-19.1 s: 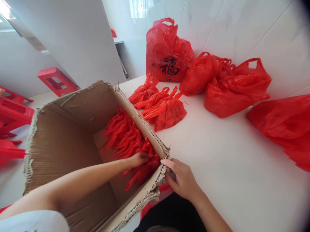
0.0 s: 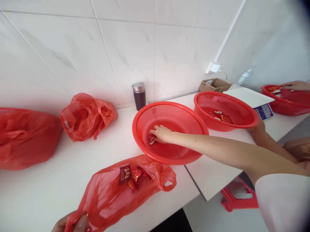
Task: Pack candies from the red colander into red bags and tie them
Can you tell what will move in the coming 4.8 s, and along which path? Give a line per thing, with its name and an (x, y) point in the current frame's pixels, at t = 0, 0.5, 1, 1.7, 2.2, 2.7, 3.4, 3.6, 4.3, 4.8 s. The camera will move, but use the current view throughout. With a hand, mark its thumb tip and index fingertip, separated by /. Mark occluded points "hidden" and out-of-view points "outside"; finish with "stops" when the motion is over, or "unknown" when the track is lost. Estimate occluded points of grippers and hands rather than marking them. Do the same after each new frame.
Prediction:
red plastic bag for candies: hidden hidden (116, 207) outside hidden hidden hidden hidden outside (87, 222)
handful of wrapped candies: (153, 139) (153, 143) (153, 148) (104, 216) hidden hidden hidden hidden hidden hidden
right hand: (152, 142)/(150, 136) (156, 144)/(154, 140) (157, 148)/(151, 142) (118, 210)/(113, 193) (114, 208)/(112, 211) unknown

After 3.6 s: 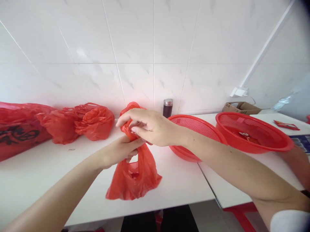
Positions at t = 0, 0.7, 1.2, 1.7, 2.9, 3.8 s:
red plastic bag for candies: (133, 174) (142, 160) (141, 165) (138, 165) (141, 156) (145, 156)
left hand: (146, 138)/(138, 150) (133, 147)/(140, 150) (127, 160)/(131, 159) (129, 156)/(132, 150) (131, 150)/(134, 148) (145, 148)/(145, 145)
right hand: (139, 127)/(122, 130) (145, 131)/(138, 131) (152, 134)/(151, 139) (145, 144)/(144, 146) (154, 138)/(153, 138) (160, 135)/(158, 136)

